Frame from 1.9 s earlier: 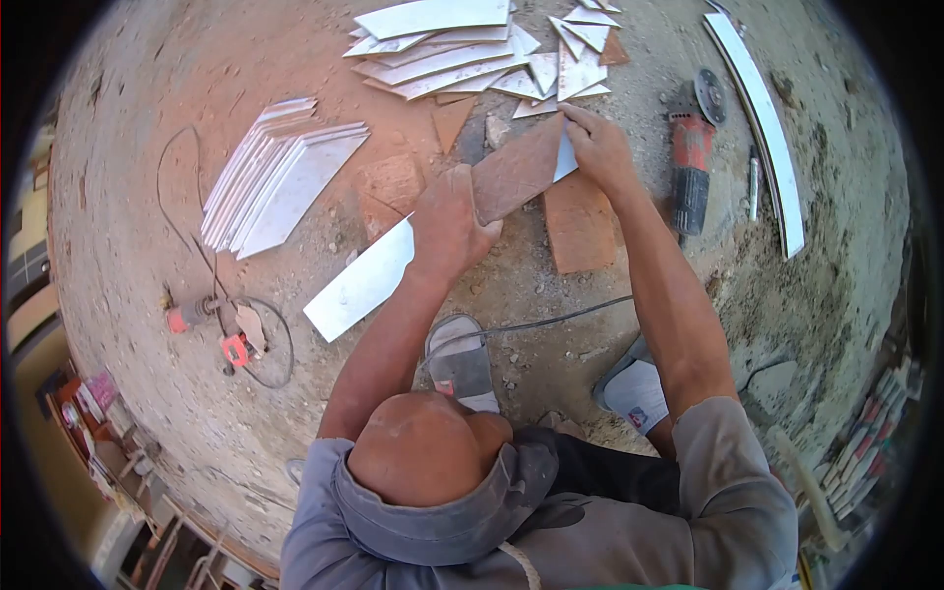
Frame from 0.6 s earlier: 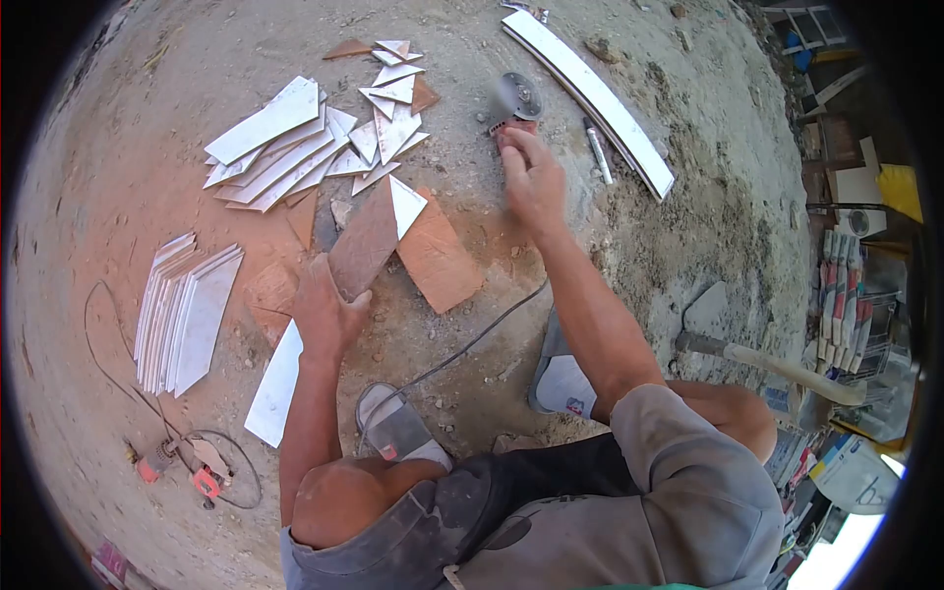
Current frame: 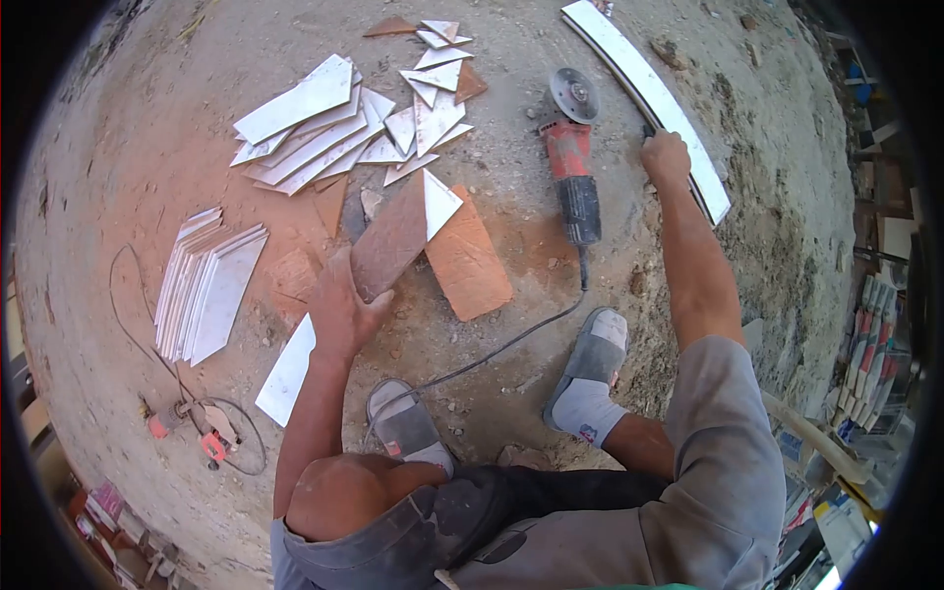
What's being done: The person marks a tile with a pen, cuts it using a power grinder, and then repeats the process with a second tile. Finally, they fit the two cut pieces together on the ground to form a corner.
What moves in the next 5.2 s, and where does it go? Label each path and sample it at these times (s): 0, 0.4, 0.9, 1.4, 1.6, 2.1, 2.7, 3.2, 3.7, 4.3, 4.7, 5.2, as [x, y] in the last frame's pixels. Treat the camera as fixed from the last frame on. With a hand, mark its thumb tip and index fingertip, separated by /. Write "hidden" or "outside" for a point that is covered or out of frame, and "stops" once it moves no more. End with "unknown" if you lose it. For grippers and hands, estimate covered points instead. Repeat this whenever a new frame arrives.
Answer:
brown angled tile piece: [386, 240] [393, 237] [400, 234] [388, 243] [377, 258] [377, 258] [377, 258] [394, 241] [394, 237] stops
white marker pen: [651, 139] [665, 151] [484, 270] [449, 311] [419, 342] [379, 347] [422, 317] [483, 303] [489, 299] [497, 265] [442, 152] [440, 150]
black marker cap: [647, 130] [665, 128] [462, 237] [418, 270] [381, 300] hidden hidden [309, 296] stops
left hand: [384, 294]/[347, 249] [384, 295]/[346, 249] [383, 296]/[344, 255] [378, 289]/[329, 251] [385, 312]/[388, 296] [280, 324]/[300, 322] [293, 302]/[269, 296] [392, 298]/[351, 238] [389, 289]/[353, 236] stops
right hand: [652, 144]/[657, 142] [665, 140]/[671, 144] [471, 254]/[472, 253] [428, 279]/[427, 283] [395, 305]/[389, 314] [369, 355]/[381, 363] [413, 327]/[412, 323] [477, 273]/[466, 260] [482, 263]/[470, 256] [479, 231]/[469, 224] [442, 171]/[429, 165] [432, 171]/[424, 165]

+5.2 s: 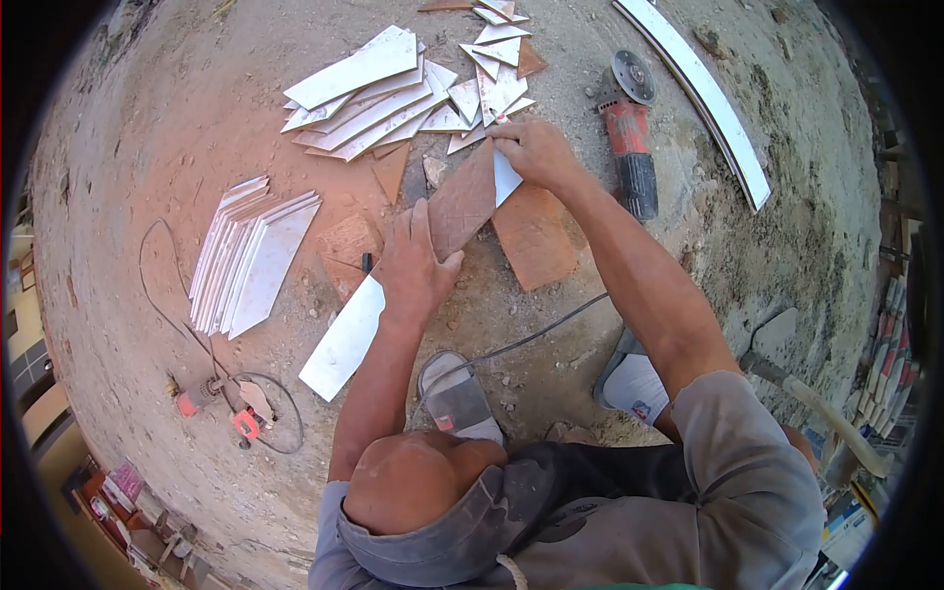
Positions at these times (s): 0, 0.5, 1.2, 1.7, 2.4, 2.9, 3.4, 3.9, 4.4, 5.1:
white marker pen: [506, 121] hidden hidden hidden [537, 137] [552, 142] [521, 155] [516, 158] [519, 205] [524, 178]
right hand: [501, 140]/[490, 135] [498, 139]/[489, 134] [497, 140]/[488, 135] [496, 141]/[489, 136] [559, 134]/[543, 105] [530, 152]/[531, 138] [503, 151]/[504, 133] [501, 156]/[501, 138] [504, 202]/[505, 182] [506, 179]/[511, 155]

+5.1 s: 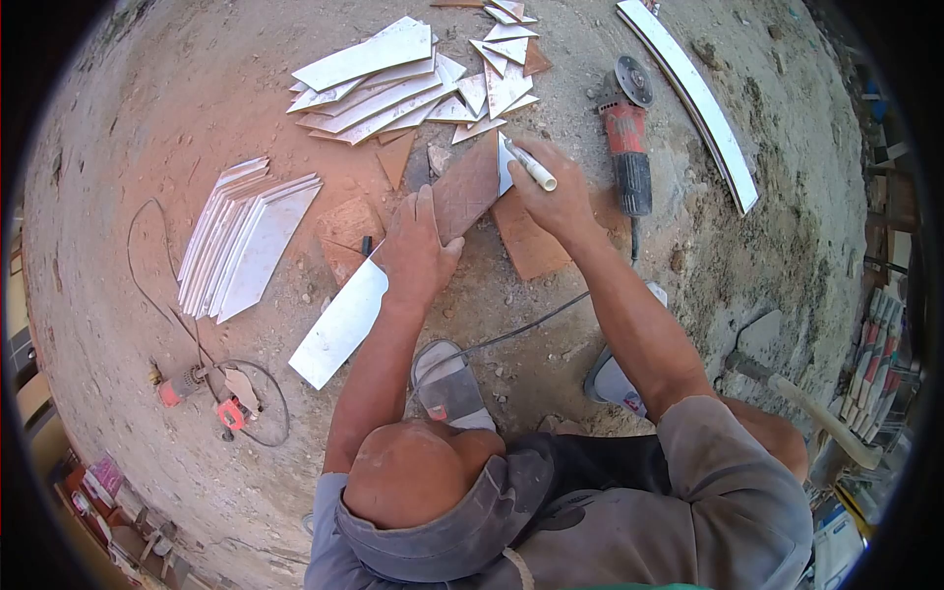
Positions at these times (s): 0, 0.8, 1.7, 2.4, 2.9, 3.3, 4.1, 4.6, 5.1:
brown angled tile piece: [463, 192] [461, 191] [441, 197] [323, 194] [319, 181] [312, 203] stops
white marker pen: [531, 167] [529, 276] [686, 385] [769, 316] [727, 258] [733, 271] hidden hidden hidden
black marker cap: [366, 245] [366, 245] [366, 245] [366, 245] [366, 245] [373, 266] outside [776, 579] [784, 565]
left hand: [456, 240]/[424, 187] [455, 242]/[422, 188] [437, 266]/[396, 215] [330, 258]/[290, 222] [309, 223]/[278, 196] [375, 241]/[352, 240] outside/[473, 578] outside/[783, 560] [794, 555]/[728, 543]
right hand: [514, 167]/[519, 145] [516, 275]/[519, 263] [663, 357]/[667, 327] [768, 287]/[764, 245] [732, 246]/[718, 225] [734, 254]/[725, 235] [736, 572]/[775, 579] [787, 532]/[825, 526] [786, 527]/[819, 493]

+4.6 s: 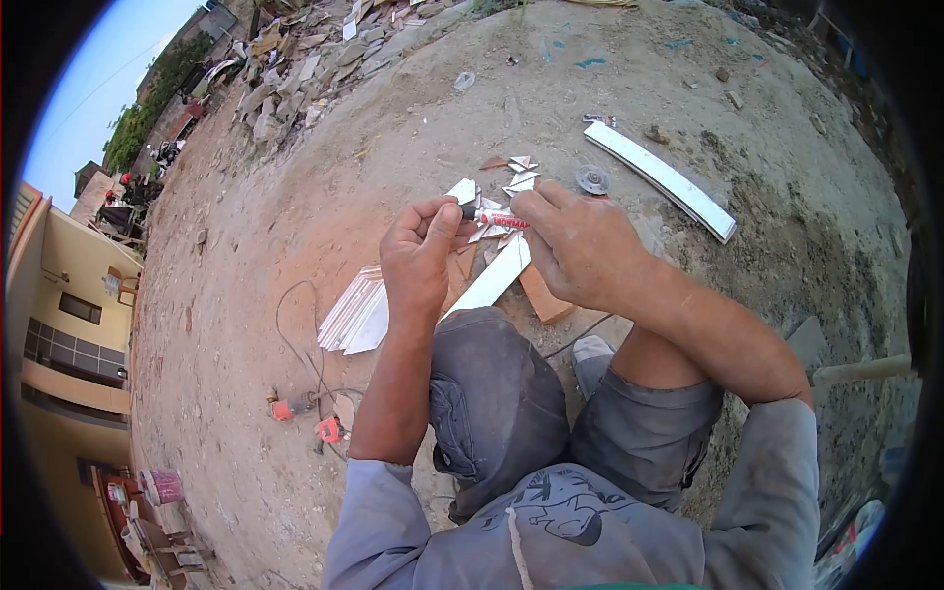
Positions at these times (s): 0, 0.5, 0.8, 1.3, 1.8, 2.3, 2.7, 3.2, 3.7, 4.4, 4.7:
long white tile strip: [487, 286] [487, 286] [487, 286] [487, 286] [485, 288] [491, 292] [502, 276] [511, 288] [517, 277] [507, 285] [547, 304]
white marker pen: [503, 221] [524, 228] [543, 228] [572, 220] [682, 224] [686, 247] stops
black marker cap: [468, 212] [499, 229] [518, 225] [542, 220] [626, 224] [668, 229] stops
red and black angle grinder: [594, 190] [594, 190] [594, 190] [594, 190] [594, 190] [596, 213] [598, 216] [634, 235] [647, 238] [642, 217] [641, 226]
left hand: [449, 205]/[454, 202] [501, 221]/[495, 248] [528, 218]/[517, 246] [567, 223]/[554, 234] [492, 302]/[469, 265] [499, 305]/[478, 267] [517, 281]/[485, 253] [523, 294]/[504, 254] [530, 281]/[504, 245] [518, 245]/[484, 233] [561, 295]/[523, 266]
right hand: [536, 240]/[527, 212] [541, 243]/[555, 223] [563, 248]/[572, 229] [591, 229]/[593, 223] [671, 224]/[682, 220] [587, 227]/[611, 213] [591, 226]/[612, 214] [635, 249]/[644, 237] [647, 255]/[661, 237] [640, 230]/[650, 219] [639, 238]/[649, 227]

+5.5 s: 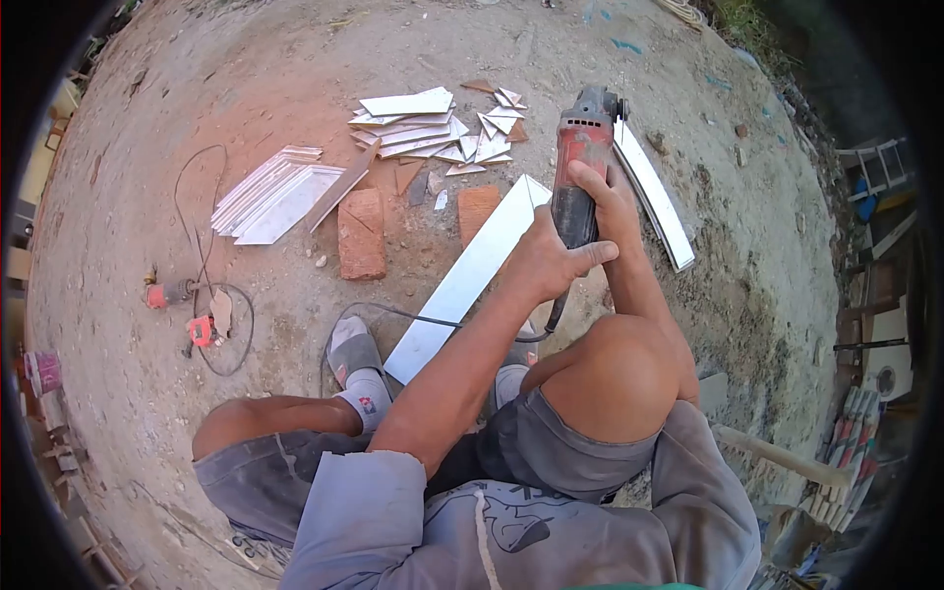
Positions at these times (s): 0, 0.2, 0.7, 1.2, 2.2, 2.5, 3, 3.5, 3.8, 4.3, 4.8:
long white tile strip: [468, 277] [468, 277] [468, 277] [468, 277] [468, 277] [468, 277] [468, 277] [468, 277] [474, 271] [464, 259] [464, 256]
red and black angle grinder: [581, 165] [594, 183] [569, 195] [576, 209] [577, 221] [575, 228] [564, 212] [547, 213] [507, 203] [499, 201] [501, 191]
left hand: [615, 247]/[563, 220] [600, 255]/[595, 223] [577, 257]/[549, 224] [570, 260]/[566, 231] [577, 272]/[546, 235] [562, 283]/[532, 261] [572, 279]/[547, 250] [537, 298]/[519, 249] [493, 294]/[461, 237] [488, 275]/[459, 221] [490, 277]/[465, 222]
right hand: [573, 172]/[578, 173] [610, 171]/[569, 167] [586, 182]/[569, 186] [601, 198]/[563, 189] [605, 213]/[562, 211] [563, 224]/[559, 229] [567, 205]/[542, 205] [527, 231]/[555, 219] [510, 233]/[531, 220] [503, 233]/[522, 215] [506, 222]/[525, 209]

